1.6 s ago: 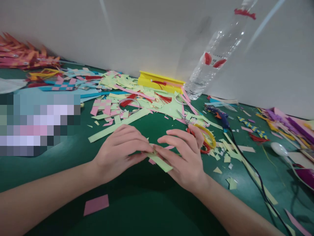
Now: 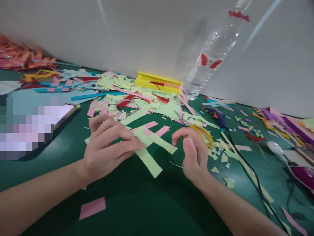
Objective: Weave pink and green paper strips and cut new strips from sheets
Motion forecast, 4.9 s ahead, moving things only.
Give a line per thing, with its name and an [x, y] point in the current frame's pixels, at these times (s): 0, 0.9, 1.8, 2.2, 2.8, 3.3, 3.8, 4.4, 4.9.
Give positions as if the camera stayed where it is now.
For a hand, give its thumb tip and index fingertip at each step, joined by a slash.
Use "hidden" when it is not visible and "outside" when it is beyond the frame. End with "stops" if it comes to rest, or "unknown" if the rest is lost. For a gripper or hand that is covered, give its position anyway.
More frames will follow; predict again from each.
woven pink and green paper strips: [145, 139] [158, 126] [146, 135] [149, 136] [148, 136] [148, 137] [150, 134] [148, 128] [139, 120]
left hand: [142, 140]/[143, 148] [135, 133]/[140, 118] [151, 144]/[149, 144] [150, 145]/[151, 143] [150, 146]/[150, 147] [151, 146]/[152, 147] [149, 143]/[150, 141] [141, 128]/[140, 133] [133, 120]/[131, 124]
right hand: [183, 138]/[172, 143] [163, 133]/[160, 137] [153, 145]/[149, 143] [151, 145]/[148, 148] [153, 144]/[151, 151] [151, 149]/[151, 154] [152, 144]/[151, 150] [159, 135]/[156, 147] [195, 129]/[202, 131]

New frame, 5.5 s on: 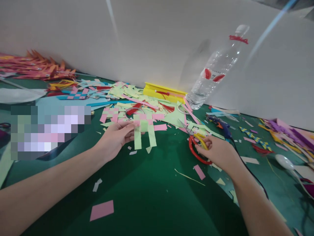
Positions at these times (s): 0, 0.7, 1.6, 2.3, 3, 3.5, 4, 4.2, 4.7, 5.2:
woven pink and green paper strips: [145, 127] hidden [155, 138] [155, 135] [155, 136] [152, 132] [145, 124] [146, 122] [142, 119] [146, 124]
scissors with red and yellow handles: [196, 141] [194, 139] [177, 150] [180, 148] [177, 149] [184, 142] [188, 138] [185, 140] [186, 139] [208, 134]
right hand: [196, 145]/[203, 147] [184, 149]/[193, 136] [178, 161]/[181, 141] [182, 158]/[185, 139] [179, 158]/[179, 142] [183, 149]/[184, 139] [183, 147]/[192, 135] [184, 149]/[191, 135] [184, 148]/[192, 134] [205, 133]/[190, 135]

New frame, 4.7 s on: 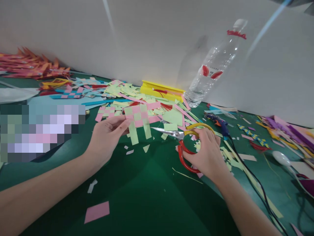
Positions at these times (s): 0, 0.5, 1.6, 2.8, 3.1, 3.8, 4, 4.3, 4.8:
woven pink and green paper strips: [138, 118] [143, 122] [144, 125] [152, 133] [152, 132] [151, 131] [151, 131] [150, 130] [149, 129]
scissors with red and yellow handles: [184, 138] [205, 132] [194, 134] [176, 148] [176, 147] [174, 147] [174, 147] [174, 146] [194, 131]
left hand: [132, 120]/[133, 120] [137, 124]/[136, 125] [137, 126]/[136, 127] [146, 136]/[143, 136] [144, 135]/[141, 135] [142, 134]/[142, 134] [142, 134]/[142, 134] [143, 132]/[141, 134] [144, 131]/[142, 134]
right hand: [182, 147]/[189, 132] [202, 131]/[187, 133] [195, 133]/[181, 137] [176, 157]/[180, 137] [177, 156]/[179, 137] [177, 155]/[178, 138] [177, 155]/[179, 138] [177, 152]/[180, 139] [190, 141]/[193, 130]

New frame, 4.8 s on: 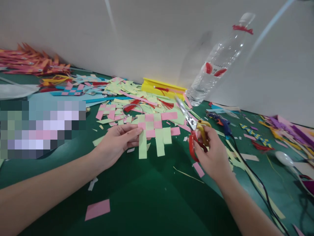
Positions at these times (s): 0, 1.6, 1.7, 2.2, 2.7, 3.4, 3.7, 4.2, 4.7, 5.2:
woven pink and green paper strips: [151, 127] [151, 138] [151, 137] [139, 129] [144, 135] [146, 141] [145, 142] [145, 142] [144, 140] [142, 135]
scissors with red and yellow handles: [196, 130] [200, 131] [200, 131] [196, 132] [183, 143] [176, 150] [176, 150] [176, 150] [176, 151] [197, 131]
left hand: [146, 129]/[143, 133] [139, 135]/[147, 138] [140, 134]/[149, 133] [138, 121]/[138, 119] [145, 130]/[142, 118] [148, 133]/[147, 126] [148, 134]/[148, 127] [148, 134]/[147, 129] [146, 132]/[146, 129] [142, 129]/[141, 122]
right hand: [192, 140]/[196, 129] [191, 136]/[199, 127] [191, 136]/[199, 128] [191, 142]/[198, 128] [185, 152]/[186, 134] [179, 157]/[179, 142] [180, 156]/[179, 143] [180, 156]/[178, 142] [181, 154]/[179, 144] [192, 138]/[195, 129]

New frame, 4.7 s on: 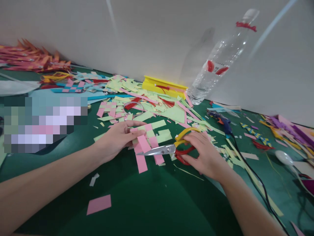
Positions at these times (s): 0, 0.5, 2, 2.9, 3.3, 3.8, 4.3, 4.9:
woven pink and green paper strips: [145, 138] [143, 132] [148, 136] [149, 139] [149, 140] [148, 140] [147, 135] [145, 129]
scissors with red and yellow handles: [177, 149] [198, 129] [176, 147] [176, 149] [176, 148] [176, 148] [193, 129] [198, 126]
left hand: [147, 130]/[147, 126] [143, 126]/[142, 120] [146, 133]/[146, 120] [148, 136]/[150, 126] [147, 136]/[149, 126] [148, 135]/[149, 126] [145, 130]/[145, 123] [143, 127]/[142, 117]
right hand: [182, 152]/[179, 142] [193, 136]/[195, 127] [178, 157]/[181, 138] [177, 155]/[181, 140] [179, 154]/[180, 141] [180, 151]/[181, 142] [191, 140]/[194, 129] [193, 134]/[200, 127]

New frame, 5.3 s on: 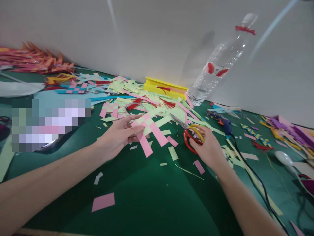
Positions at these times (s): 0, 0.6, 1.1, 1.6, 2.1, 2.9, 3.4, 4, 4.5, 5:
woven pink and green paper strips: [145, 127] [148, 129] [147, 126] [146, 121] [143, 124] [145, 135] [145, 135] [147, 136] [147, 137] [140, 128]
left hand: [144, 126]/[141, 115] [148, 130]/[145, 119] [146, 127]/[144, 117] [144, 124]/[145, 118] [145, 127]/[144, 122] [155, 140]/[150, 145] [155, 141]/[144, 151] [156, 141]/[144, 150] [156, 140]/[150, 147] [149, 130]/[149, 137]
right hand: [189, 137]/[195, 128] [152, 140]/[151, 138] [159, 142]/[159, 145] [163, 138]/[161, 140] [165, 137]/[161, 129] [160, 136]/[159, 135] [159, 138]/[156, 140] [161, 139]/[156, 136] [167, 136]/[164, 128] [193, 131]/[194, 127]

